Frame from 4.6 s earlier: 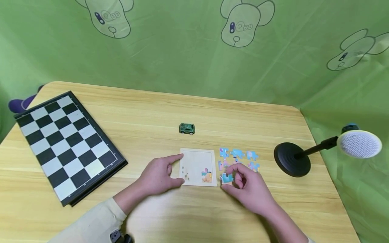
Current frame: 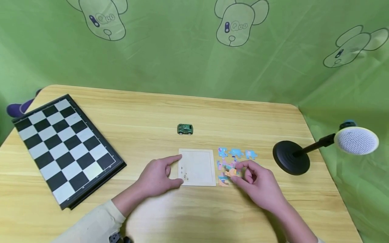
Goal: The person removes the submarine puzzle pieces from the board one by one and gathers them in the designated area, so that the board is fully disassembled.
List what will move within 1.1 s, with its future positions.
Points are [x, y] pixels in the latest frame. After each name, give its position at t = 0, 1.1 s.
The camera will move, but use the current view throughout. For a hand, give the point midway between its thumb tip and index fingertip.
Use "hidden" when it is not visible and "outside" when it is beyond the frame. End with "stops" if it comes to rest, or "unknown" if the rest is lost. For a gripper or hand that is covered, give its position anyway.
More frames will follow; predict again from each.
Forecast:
orange, teal and pink puzzle piece: [231, 170] [255, 181]
right hand: [242, 173] [265, 183]

